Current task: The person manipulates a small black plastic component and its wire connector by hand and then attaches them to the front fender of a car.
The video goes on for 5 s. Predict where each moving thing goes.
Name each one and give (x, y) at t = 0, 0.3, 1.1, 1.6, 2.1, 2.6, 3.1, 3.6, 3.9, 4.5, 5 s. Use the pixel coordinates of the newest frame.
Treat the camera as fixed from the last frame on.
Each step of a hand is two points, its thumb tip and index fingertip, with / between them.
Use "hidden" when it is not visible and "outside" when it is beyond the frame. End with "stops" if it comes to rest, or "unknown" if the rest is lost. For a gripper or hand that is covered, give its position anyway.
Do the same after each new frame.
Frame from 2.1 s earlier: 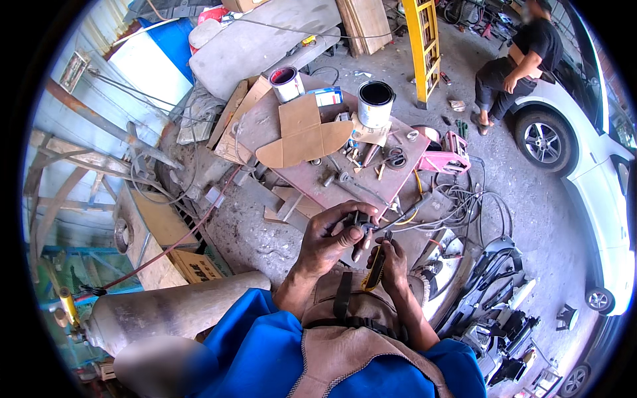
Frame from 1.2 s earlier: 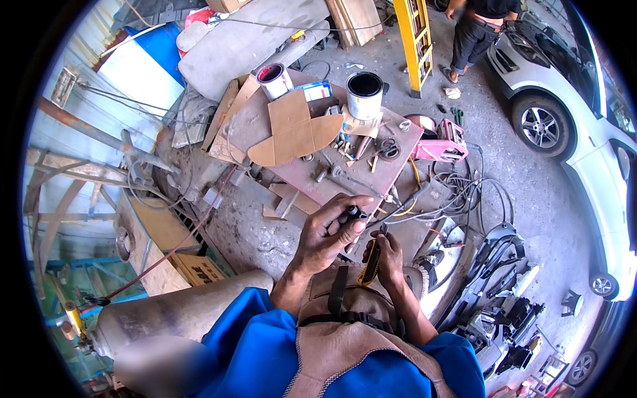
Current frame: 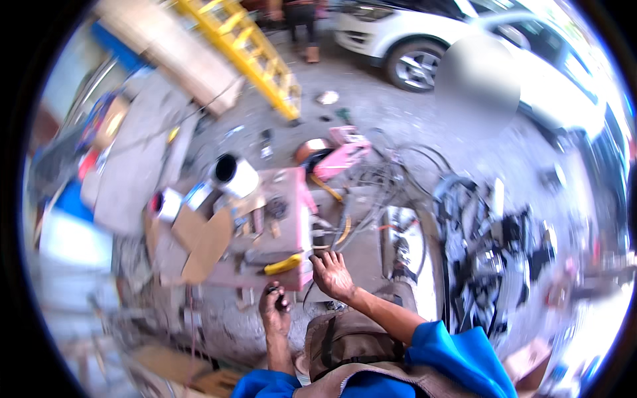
small black plastic component: (280, 299) (339, 247) (409, 178) (427, 107) (434, 72) (498, 83) (540, 64) (564, 84) (577, 95) (593, 113) (605, 137)
left hand: (275, 292)/(274, 284) (341, 241)/(342, 232) (414, 179)/(411, 176) (379, 173)/(378, 176) (438, 69)/(436, 71) (501, 82)/(501, 84) (541, 66)/(541, 66) (565, 85)/(566, 85) (577, 96)/(578, 96) (594, 112)/(593, 115) (605, 136)/(605, 139)
right hand: (318, 270)/(313, 255) (427, 277)/(429, 276) (448, 234)/(444, 238) (469, 245)/(467, 250) (460, 124)/(459, 123) (475, 153)/(474, 159) (511, 114)/(509, 117) (533, 145)/(531, 147) (541, 147)/(539, 148) (575, 152)/(574, 153) (569, 165)/(568, 166)

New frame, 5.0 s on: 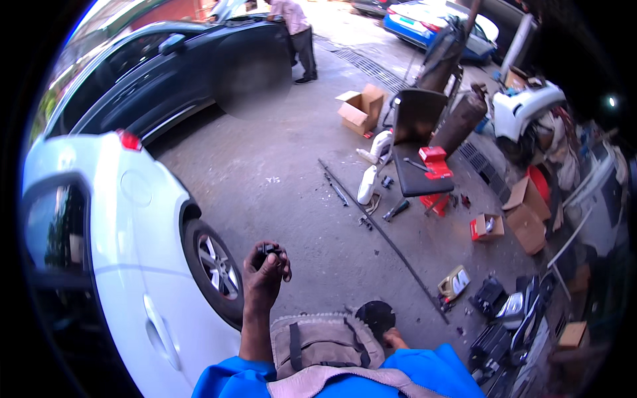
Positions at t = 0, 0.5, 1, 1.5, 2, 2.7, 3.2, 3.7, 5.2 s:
small black plastic component: (269, 253) (275, 144) (281, 90) (293, 49) (309, 29) (331, 12) (316, 12) (298, 4) (237, 12)
left hand: (270, 257)/(275, 245) (278, 142)/(281, 146) (283, 88)/(285, 91) (295, 47)/(297, 50) (310, 29)/(311, 29) (332, 12)/(333, 12) (318, 11)/(317, 12) (299, 3)/(298, 4) (237, 11)/(237, 12)
right hand: (384, 337)/(385, 338) (342, 249)/(345, 250) (319, 134)/(321, 140) (335, 132)/(335, 136) (325, 57)/(324, 60) (349, 61)/(350, 63) (332, 31)/(331, 33) (322, 33)/(322, 34) (237, 12)/(236, 13)

